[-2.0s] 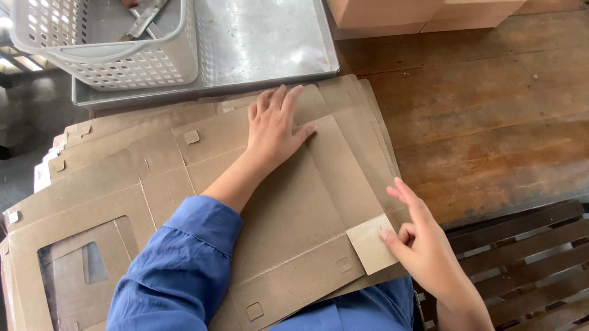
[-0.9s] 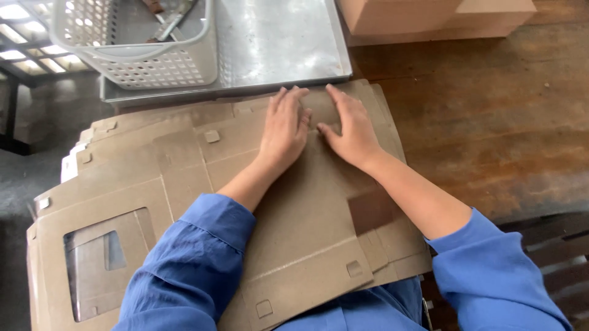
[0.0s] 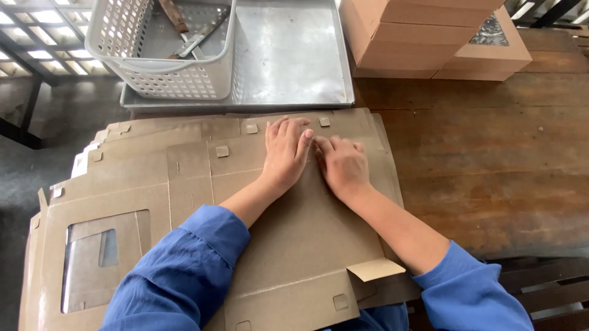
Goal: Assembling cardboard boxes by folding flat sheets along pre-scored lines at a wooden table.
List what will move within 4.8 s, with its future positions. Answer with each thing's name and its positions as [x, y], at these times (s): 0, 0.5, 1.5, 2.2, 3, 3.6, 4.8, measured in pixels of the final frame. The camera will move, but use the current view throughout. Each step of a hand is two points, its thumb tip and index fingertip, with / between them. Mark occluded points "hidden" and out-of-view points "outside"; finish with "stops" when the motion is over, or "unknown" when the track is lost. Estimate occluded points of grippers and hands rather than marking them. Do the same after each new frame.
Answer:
flat brown cardboard box blank with window: [216, 237] [211, 237] [213, 225] [207, 227] stops
left hand: [310, 134]/[308, 125] [260, 172]/[239, 134] [291, 193]/[270, 186] [278, 175]/[283, 147] [298, 198]/[296, 155] [299, 210]/[291, 145] [299, 201]/[292, 153]
right hand: [321, 156]/[320, 144] [316, 155]/[335, 158] [322, 220]/[324, 169] [252, 241]/[258, 177] [302, 205]/[307, 162] [276, 228]/[283, 167] [321, 210]/[322, 164]

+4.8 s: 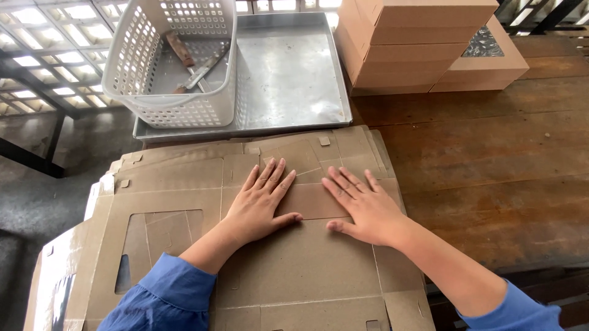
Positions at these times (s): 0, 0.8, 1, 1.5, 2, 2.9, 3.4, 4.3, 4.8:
left hand: [302, 220]/[293, 174] [291, 219]/[284, 160] [295, 219]/[287, 163] [301, 220]/[292, 172] [303, 219]/[292, 169] [300, 219]/[289, 171] [302, 220]/[292, 175] [292, 210]/[287, 167] [299, 216]/[288, 168]
right hand: [325, 228]/[324, 182] [249, 261]/[253, 198] [250, 264]/[251, 204] [297, 239]/[287, 199] [309, 249]/[322, 187] [292, 254]/[286, 210] [329, 240]/[334, 189] [252, 259]/[255, 208] [322, 231]/[327, 183]

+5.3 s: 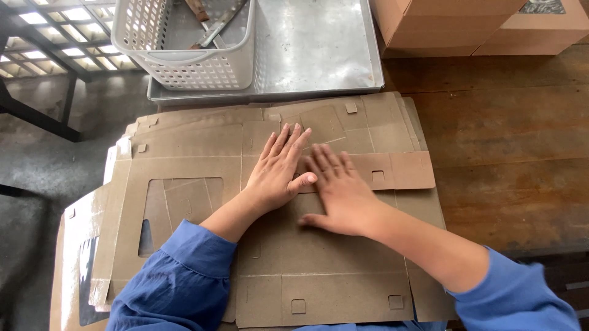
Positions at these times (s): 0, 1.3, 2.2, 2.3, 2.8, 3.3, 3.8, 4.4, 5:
flat brown cardboard box blank with window: [237, 214] [236, 215] [236, 215] [236, 215] [238, 213] [244, 212] [269, 214] stops
left hand: [322, 182]/[308, 131] [325, 196]/[326, 150] [320, 195]/[309, 133] [320, 192]/[308, 132] [304, 174]/[290, 129] [272, 187]/[253, 141] [302, 157]/[294, 97] [315, 197]/[299, 154] [323, 214]/[293, 152]
right hand: [298, 226]/[307, 162] [368, 223]/[378, 170] [273, 231]/[277, 171] [273, 231]/[276, 175] [290, 196]/[291, 157] [346, 153]/[338, 144] [361, 162]/[341, 155] [354, 181]/[341, 150] [343, 201]/[336, 155]

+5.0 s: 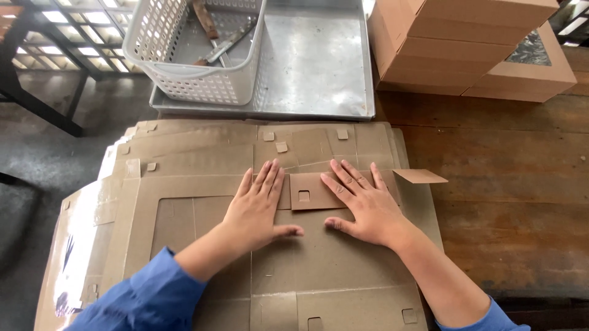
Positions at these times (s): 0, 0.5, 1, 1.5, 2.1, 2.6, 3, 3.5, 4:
left hand: [304, 235]/[281, 172] [314, 228]/[285, 166] [284, 229]/[264, 173] [310, 243]/[286, 179] [305, 228]/[271, 175] [312, 227]/[283, 172] [297, 215]/[254, 176] [314, 226]/[291, 175] [288, 223]/[259, 177]

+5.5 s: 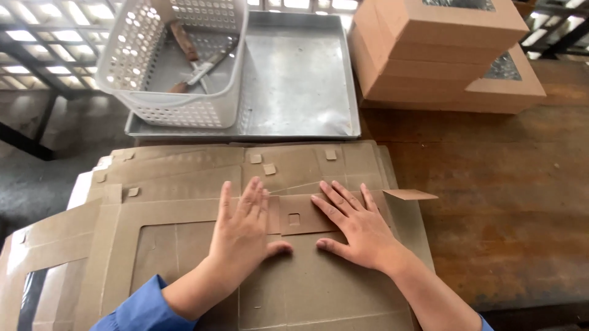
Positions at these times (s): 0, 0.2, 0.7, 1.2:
left hand: [294, 252]/[266, 190] [287, 247]/[250, 194] [290, 240]/[270, 196] [282, 245]/[254, 198]

